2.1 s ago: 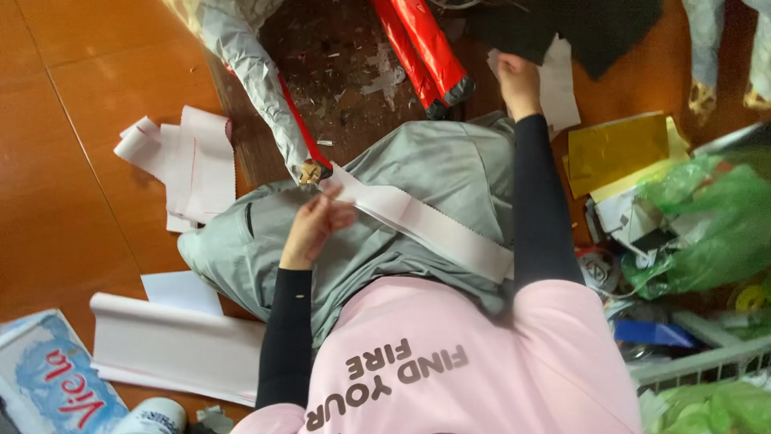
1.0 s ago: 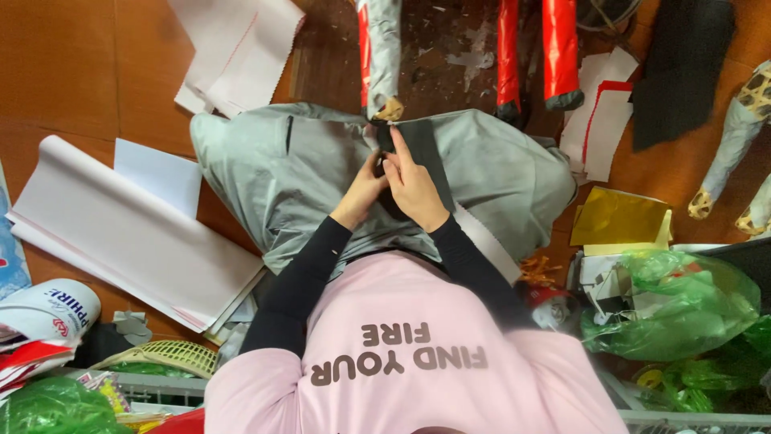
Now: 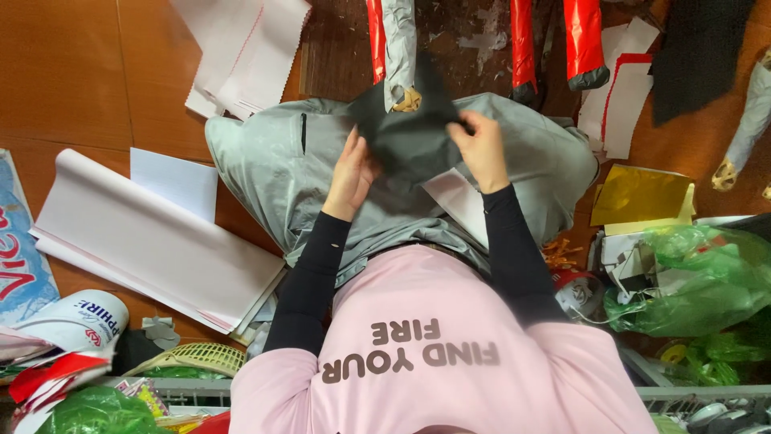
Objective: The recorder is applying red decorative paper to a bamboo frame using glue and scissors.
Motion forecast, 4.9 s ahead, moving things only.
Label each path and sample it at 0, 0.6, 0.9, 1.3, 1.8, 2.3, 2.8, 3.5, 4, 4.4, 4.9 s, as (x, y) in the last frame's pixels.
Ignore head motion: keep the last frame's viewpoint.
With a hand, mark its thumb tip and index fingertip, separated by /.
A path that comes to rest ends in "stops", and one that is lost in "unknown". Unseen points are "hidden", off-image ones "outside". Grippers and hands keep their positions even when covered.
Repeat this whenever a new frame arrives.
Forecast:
paper-covered bamboo horse frame: (399, 30) (399, 30) (399, 30) (399, 30) (404, 7) (402, 2) (398, 5) (402, 2) (399, 13) (392, 5) outside
small black paper square: (407, 130) (393, 132) (401, 122) (391, 100) (396, 89) (412, 92) (429, 103) (417, 99) (408, 109) (403, 104) (379, 100)
long red paper strip with white back: (460, 203) (460, 203) (460, 203) (460, 203) (460, 203) (460, 203) (460, 203) (460, 203) (460, 203) (428, 175) (443, 132)
left hand: (361, 140)/(365, 126) (363, 124)/(379, 120) (363, 108)/(384, 101) (362, 109)/(399, 100) (397, 93)/(404, 85) (397, 54)/(390, 34) (417, 67)/(410, 42) (415, 71)/(410, 51) (411, 68)/(410, 51) (412, 71)/(409, 47) (379, 66)/(385, 43)
right hand: (445, 130)/(444, 124) (442, 131)/(458, 98) (474, 115)/(495, 73) (414, 113)/(425, 108) (413, 77)/(426, 79) (410, 58)/(425, 65) (454, 118)/(449, 117) (432, 100)/(434, 69) (424, 83)/(422, 74) (408, 142)/(425, 116) (453, 115)/(450, 107)

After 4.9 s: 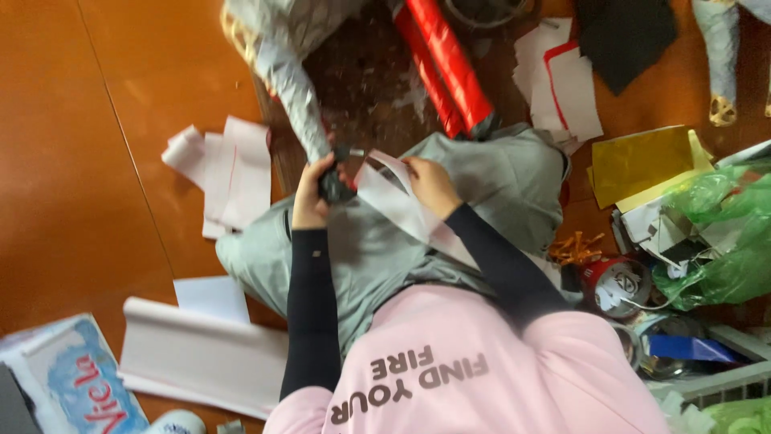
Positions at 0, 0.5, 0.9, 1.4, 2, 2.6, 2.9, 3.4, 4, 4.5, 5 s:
paper-covered bamboo horse frame: (301, 30) outside outside outside (318, 69) (316, 91) (316, 91) (318, 90) (317, 94) (325, 91) (325, 90)
small black paper square: (335, 183) (338, 176) (341, 180) (341, 184) (362, 191) (361, 195) (360, 198) (358, 197) (368, 196) (372, 197) (376, 197)
long red paper strip with white back: (404, 187) (519, 43) (483, 8) (524, 32) (385, 197) (330, 186) (352, 175) (348, 156) (366, 154) (394, 129) (399, 109)
left hand: (330, 157)/(332, 137) (331, 151)/(334, 131) (337, 155)/(343, 153) (338, 159)/(350, 149) (337, 159)/(346, 143) (336, 176)/(338, 170) (336, 179)/(338, 172) (338, 173)/(333, 169) (364, 171)/(356, 156) (352, 172)/(364, 158) (356, 183)/(333, 163)
right hand: (411, 169)/(406, 163) outside outside outside (364, 183)/(335, 170) (371, 192)/(346, 179) (383, 184)/(378, 205) (380, 172)/(378, 166) (396, 173)/(394, 168) (355, 161)/(376, 131) (345, 161)/(338, 161)

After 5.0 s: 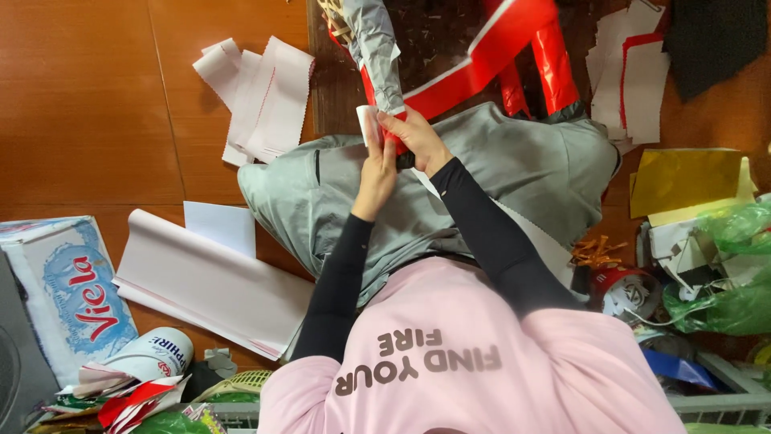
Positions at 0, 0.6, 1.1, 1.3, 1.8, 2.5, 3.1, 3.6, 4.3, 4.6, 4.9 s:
paper-covered bamboo horse frame: (373, 30) (370, 60) (364, 23) (361, 23) (363, 34) (367, 35) (353, 18) (363, 29) (366, 33) (359, 24) (362, 10)
small black paper square: (405, 159) (401, 163) (398, 166) (397, 171) (400, 173) (404, 175) (400, 178) stops
long red paper strip with white back: (479, 66) (327, 46) (394, 81) (416, 80) (509, 68) (398, 118) (401, 51) (422, 89) (449, 67) (385, 125) (352, 103)
left hand: (388, 140)/(366, 114) (374, 67)/(345, 42) (395, 120)/(386, 104) (398, 127)/(402, 118) (408, 130)/(392, 111) (404, 134)/(347, 99) (438, 105)/(426, 54) (398, 113)/(392, 95) (396, 110)/(384, 94) (406, 135)/(359, 89) (355, 100)/(286, 85)
right hand: (380, 114)/(372, 112) (376, 140)/(386, 102) (420, 104)/(416, 106) (453, 79)/(448, 70) (619, 54)/(694, 35) (383, 92)/(374, 97) (397, 91)/(391, 88) (437, 81)/(433, 75) (366, 108)/(390, 100) (366, 94)/(366, 96) (368, 96)/(365, 99)

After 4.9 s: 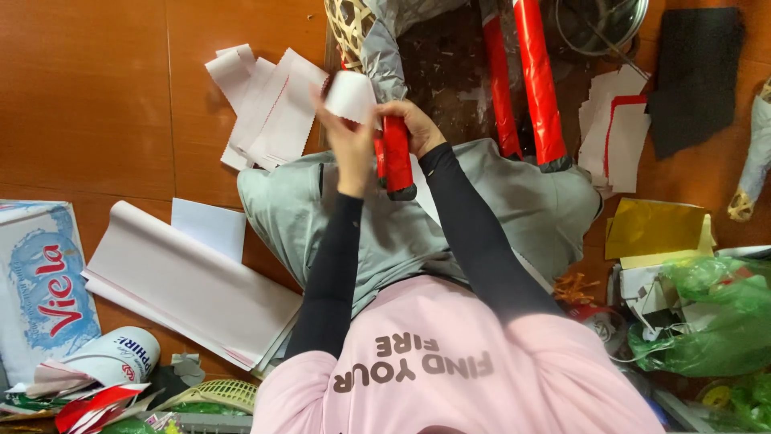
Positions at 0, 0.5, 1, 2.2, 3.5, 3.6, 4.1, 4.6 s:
paper-covered bamboo horse frame: (385, 27) (402, 15) (393, 17) outside outside outside (393, 38) (367, 44)
small black paper square: (402, 193) (404, 194) (401, 197) (394, 196) (404, 190) (414, 174) (416, 222) (410, 221)
long red paper strip with white back: (367, 111) (433, 82) (416, 91) (386, 135) (395, 108) (405, 90) (407, 125) (395, 133)
left hand: (373, 109)/(310, 84) (423, 79)/(404, 35) (413, 109)/(396, 94) (357, 27)/outside (321, 34)/(316, 14) (332, 84)/(312, 60) (334, 168)/(284, 108) (328, 178)/(287, 129)
right hand: (382, 107)/(378, 109) (421, 85)/(414, 86) (445, 92)/(447, 89) (398, 79)/(368, 93) (382, 143)/(388, 105) (390, 122)/(390, 86) (410, 177)/(397, 117) (396, 183)/(397, 129)

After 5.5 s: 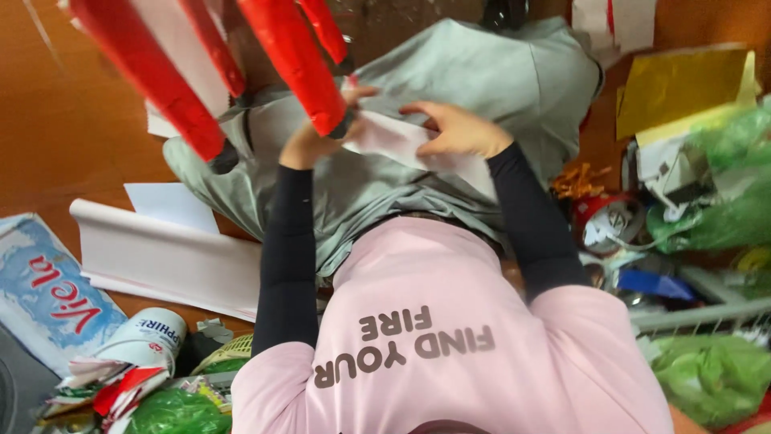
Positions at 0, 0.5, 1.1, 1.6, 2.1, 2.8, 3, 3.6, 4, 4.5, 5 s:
long red paper strip with white back: (410, 145) (410, 142) (419, 152) (415, 152) (421, 115) (416, 109) (418, 84) outside outside outside outside
shorter red paper strip with white back: hidden hidden hidden hidden (507, 158) (393, 170) (425, 163) outside outside outside outside
left hand: (359, 127)/(372, 91) (324, 107)/(320, 87) (417, 141)/(418, 132) (414, 143)/(412, 134) (412, 115)/(412, 125) (419, 118)/(416, 83) (412, 110)/(409, 56) (385, 74)/(382, 57) (372, 69)/(365, 55) (371, 68)/(365, 68) (384, 89)/(384, 66)
right hand: (416, 152)/(398, 109) (433, 142)/(431, 140) (423, 136)/(422, 132) (425, 126)/(427, 131) (387, 189)/(383, 183) (350, 229)/(337, 221) (434, 109)/(450, 111) outside outside outside outside

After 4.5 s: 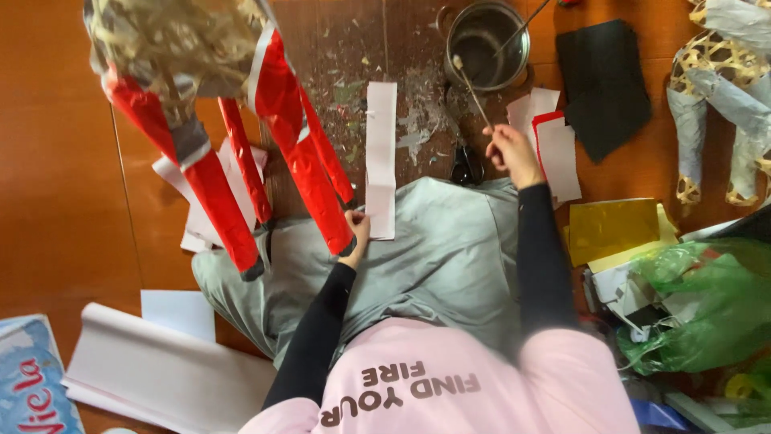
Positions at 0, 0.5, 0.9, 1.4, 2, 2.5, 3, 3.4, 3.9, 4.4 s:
long red paper strip with white back: (381, 159) (385, 166) (379, 152) (385, 160) (382, 165) (384, 164) (382, 161) (391, 168) (336, 254) (281, 117)
shorter red paper strip with white back: (385, 163) (374, 174) (363, 184) (350, 196) (346, 196) (361, 173) (375, 151) (271, 275) stops
thin wooden glue brush: (475, 96) (395, 118) (394, 184) (403, 116) (396, 248) (417, 222) (474, 106) (493, 109) stops
left hand: (366, 214)/(362, 214) (376, 230)/(377, 213) (378, 210)/(381, 206) (383, 218)/(386, 208) (376, 200)/(383, 195) (377, 213)/(385, 209) (379, 217)/(386, 213) (400, 200)/(402, 185) (323, 230)/(334, 216) (209, 159)/(209, 158)
right hand: (493, 136)/(483, 138) (423, 136)/(417, 127) (423, 209)/(416, 191) (429, 152)/(427, 132) (429, 276)/(423, 263) (447, 261)/(438, 239) (488, 131)/(488, 115) (405, 216)/(407, 205) (355, 309)/(363, 304) (332, 86)/(326, 102)

